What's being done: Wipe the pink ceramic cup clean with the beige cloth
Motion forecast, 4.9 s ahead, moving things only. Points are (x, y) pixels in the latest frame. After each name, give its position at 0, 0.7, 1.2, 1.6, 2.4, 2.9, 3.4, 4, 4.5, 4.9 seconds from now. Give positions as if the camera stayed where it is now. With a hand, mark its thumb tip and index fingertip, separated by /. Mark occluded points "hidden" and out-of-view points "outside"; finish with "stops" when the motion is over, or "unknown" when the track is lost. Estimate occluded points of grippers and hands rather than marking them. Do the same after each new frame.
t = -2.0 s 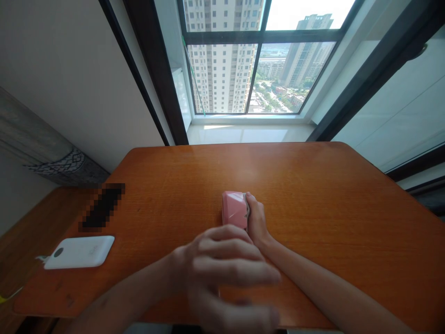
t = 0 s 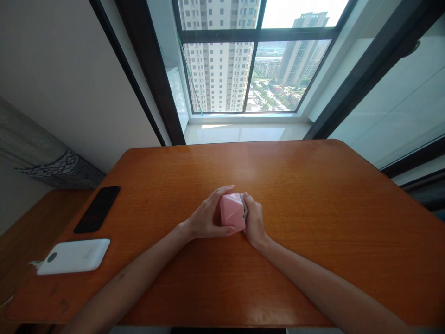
left hand: (234, 233)/(233, 190) (239, 220)/(236, 200) (238, 216)/(234, 201) (238, 217)/(234, 202) (236, 221)/(236, 202) (237, 220)/(235, 203) (237, 242)/(239, 205) (238, 229)/(232, 195) (237, 220)/(237, 204) (237, 219)/(237, 205)

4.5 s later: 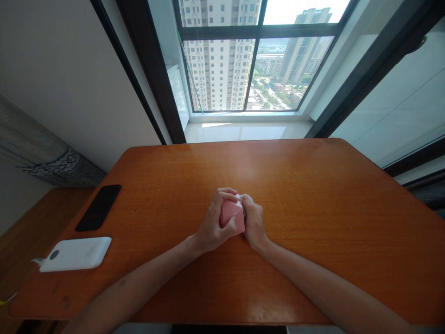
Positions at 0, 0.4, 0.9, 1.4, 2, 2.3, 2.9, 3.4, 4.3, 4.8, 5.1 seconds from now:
left hand: (237, 219)/(238, 203) (237, 218)/(238, 204) (240, 216)/(236, 204) (240, 219)/(238, 205) (239, 224)/(238, 205) (238, 223)/(238, 205) (242, 226)/(238, 203) (238, 229)/(239, 203) (242, 232)/(234, 195) (241, 233)/(235, 194) (243, 241)/(234, 190)

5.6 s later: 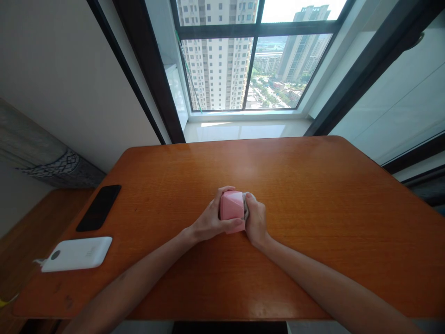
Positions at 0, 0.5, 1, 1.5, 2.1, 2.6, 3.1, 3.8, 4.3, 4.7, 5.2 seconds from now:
pink ceramic cup: (233, 211) (234, 210) (236, 211) (236, 211) (236, 211) (229, 218) (218, 200) (221, 211) hidden hidden hidden
beige cloth: (246, 207) (248, 207) (248, 204) (248, 203) (248, 202) (247, 220) (268, 180) (231, 196) (223, 199) (220, 199) (223, 195)
left hand: (242, 225)/(234, 191) (244, 230)/(235, 191) (243, 235)/(238, 194) (240, 236)/(239, 197) (239, 235)/(237, 194) (232, 219)/(243, 202) (205, 183)/(229, 184) (229, 210)/(227, 199) (231, 209)/(229, 193) (229, 202)/(226, 191) (228, 199)/(222, 186)
right hand: (248, 193)/(240, 210) (249, 191)/(241, 209) (248, 190)/(241, 208) (248, 189)/(243, 207) (248, 188)/(241, 205) (239, 224)/(245, 237) (290, 181)/(269, 180) (235, 202)/(238, 180) (231, 204)/(225, 187) (230, 207)/(221, 187) (230, 202)/(222, 187)

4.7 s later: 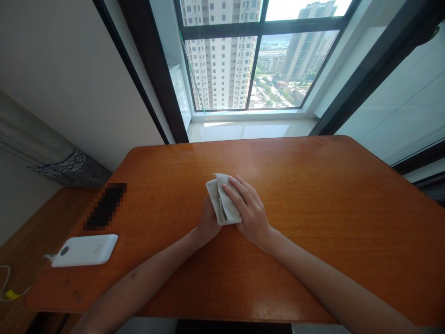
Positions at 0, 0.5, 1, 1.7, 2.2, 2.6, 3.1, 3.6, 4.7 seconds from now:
left hand: (232, 201)/(229, 190) (232, 199)/(225, 185) (227, 197)/(223, 186) (233, 204)/(226, 185) (234, 202)/(230, 187) (230, 200)/(225, 184) stops
right hand: (233, 206)/(225, 187) (234, 202)/(225, 187) (233, 202)/(226, 183) (238, 199)/(230, 181) (235, 201)/(229, 181) (236, 201)/(230, 179) (237, 200)/(232, 181) (236, 201)/(230, 183) (238, 202)/(231, 180)

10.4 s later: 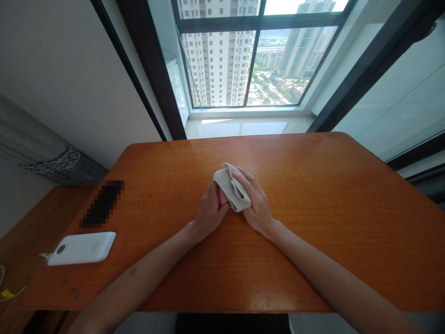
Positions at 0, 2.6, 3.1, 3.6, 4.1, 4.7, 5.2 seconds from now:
right hand: (239, 195)/(233, 174) (233, 209)/(218, 192) (237, 201)/(228, 180) (241, 194)/(236, 173) (241, 195)/(231, 178) (240, 194)/(235, 174) (235, 202)/(224, 185)

